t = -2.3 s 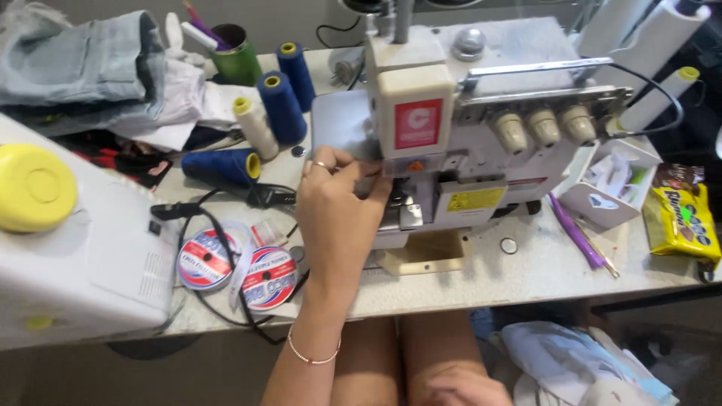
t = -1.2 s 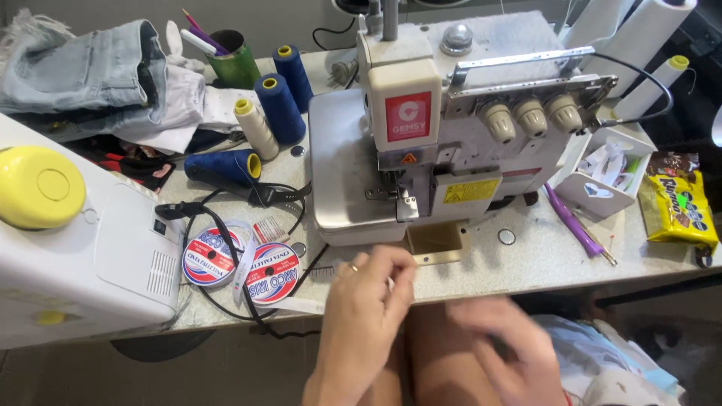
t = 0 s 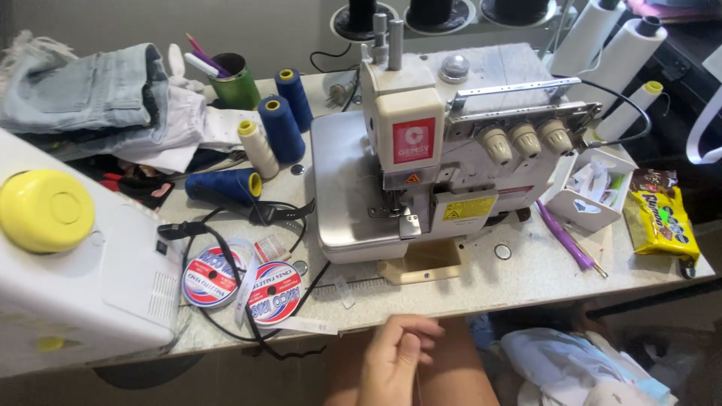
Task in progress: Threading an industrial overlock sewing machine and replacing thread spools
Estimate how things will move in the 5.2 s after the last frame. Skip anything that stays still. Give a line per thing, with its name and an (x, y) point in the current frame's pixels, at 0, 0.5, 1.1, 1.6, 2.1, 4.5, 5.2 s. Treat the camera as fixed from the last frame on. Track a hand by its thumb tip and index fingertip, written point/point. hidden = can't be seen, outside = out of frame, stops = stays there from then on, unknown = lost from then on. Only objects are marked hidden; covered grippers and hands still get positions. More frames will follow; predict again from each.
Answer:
blue thread snips: (688, 268) (688, 268) (688, 268) outside (462, 405) (537, 256) (537, 256)

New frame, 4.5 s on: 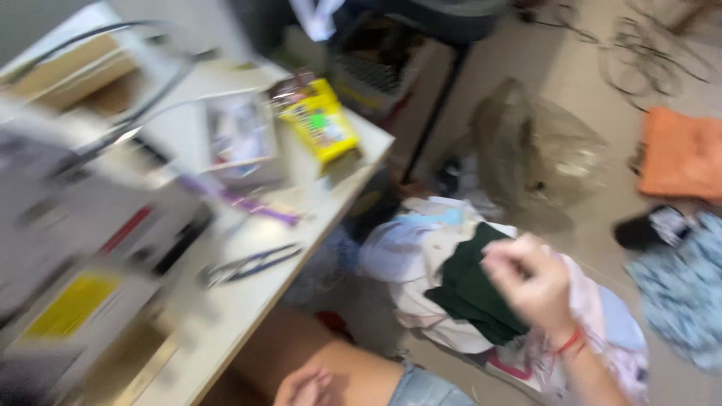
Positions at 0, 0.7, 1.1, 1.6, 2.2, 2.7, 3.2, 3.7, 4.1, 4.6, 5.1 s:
metal tweezers: (274, 206) (274, 206) (274, 206) (274, 206) (274, 206) (274, 206) (274, 206) (274, 206) (268, 201) (314, 271) (294, 393)
left hand: (304, 398)/(315, 374) outside outside outside outside outside outside outside outside outside outside
right hand: (489, 259)/(489, 257) outside (284, 393)/(268, 386) (368, 236)/(381, 202) (339, 202)/(365, 147) (289, 217)/(284, 215) (295, 199)/(290, 189) (293, 187)/(286, 189) (288, 208)/(286, 207) (329, 318)/(306, 276) outside

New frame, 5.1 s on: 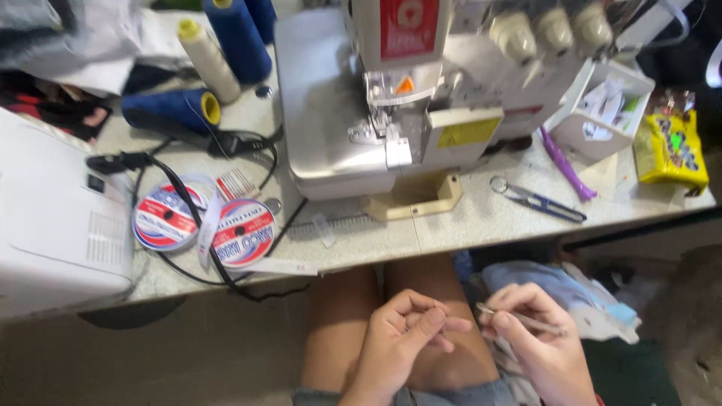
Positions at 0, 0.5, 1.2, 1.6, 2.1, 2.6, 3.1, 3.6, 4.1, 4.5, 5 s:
metal tweezers: (522, 320) (478, 315) (455, 327) (447, 331) (439, 330) (463, 315) (503, 204) (423, 151) (410, 151) (421, 157) (411, 152)
thin sewing thread: hidden (420, 272) (416, 301) (414, 304) (414, 300) (399, 271) (426, 217) hidden hidden hidden hidden
left hand: (443, 313)/(440, 317) (435, 329)/(432, 336) (431, 359)/(422, 361) (427, 362)/(419, 364) (427, 363)/(417, 363) (425, 362)/(418, 355) (350, 205)/(349, 201) (350, 151)/(355, 159) (345, 154)/(351, 164) (345, 153)/(351, 156) (348, 149)/(356, 155)
right hand: (497, 315)/(499, 319) (473, 320)/(467, 316) (445, 339)/(441, 334) (438, 339)/(436, 337) (429, 338)/(429, 344) (453, 322)/(455, 320) (492, 215)/(510, 201) (401, 134)/(409, 136) (402, 145)/(406, 150) (417, 151)/(428, 161) (393, 132)/(400, 141)

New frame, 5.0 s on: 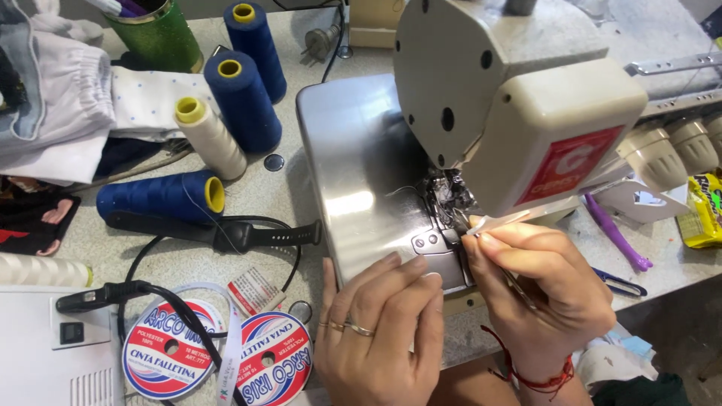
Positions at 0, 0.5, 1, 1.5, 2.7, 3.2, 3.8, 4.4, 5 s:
metal tweezers: (496, 265) (501, 267) (502, 265) (499, 268) (498, 261) (524, 261) (580, 280) (511, 257) (495, 251)
left hand: (433, 283)/(439, 285) (437, 283)/(442, 282) (438, 281)/(442, 282) (440, 261)/(414, 240) (419, 206)/(382, 88) (422, 201)/(376, 100) (416, 202)/(382, 102) (412, 210)/(386, 95) (412, 208)/(387, 98)
right hand: (470, 240)/(485, 255) (466, 242)/(482, 248) (467, 239)/(482, 246) (467, 241)/(482, 244) (471, 242)/(485, 241) (496, 238)/(515, 244) (561, 266)/(560, 255) (481, 233)/(503, 246) (477, 231)/(495, 243)

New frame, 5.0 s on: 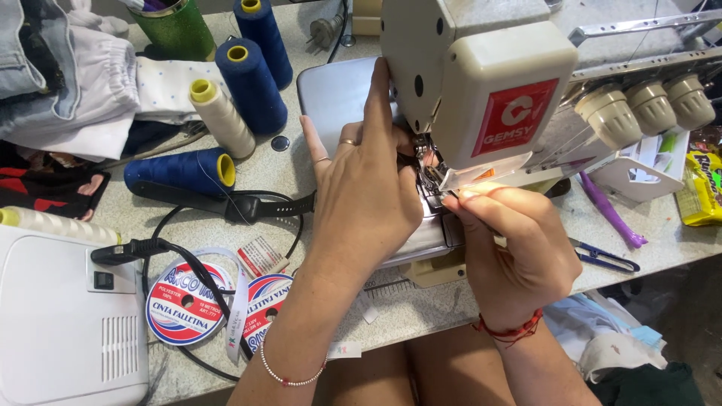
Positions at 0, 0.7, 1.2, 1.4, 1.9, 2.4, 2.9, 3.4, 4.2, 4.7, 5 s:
metal tweezers: (469, 212) (470, 214) (469, 215) (470, 215) (469, 213) (554, 243) (491, 224) (479, 226) (495, 223) (546, 256) (525, 237)
left hand: (399, 178)/(374, 76) (397, 183)/(375, 71) (399, 186)/(376, 71) (401, 185)/(375, 71) (403, 178)/(376, 72) (404, 158)/(382, 75) (401, 157)/(385, 77) (398, 158)/(381, 72) (410, 150)/(371, 74) (366, 147)/(360, 87) (373, 154)/(364, 95)
right hand: (455, 195)/(468, 203) (453, 195)/(469, 202) (453, 196)/(467, 204) (463, 197)/(467, 208) (452, 180)/(458, 197) (540, 244)/(570, 247) (469, 211)/(479, 214) (452, 206)/(464, 218) (470, 208)/(491, 214) (543, 256)/(553, 248) (502, 237)/(499, 236)

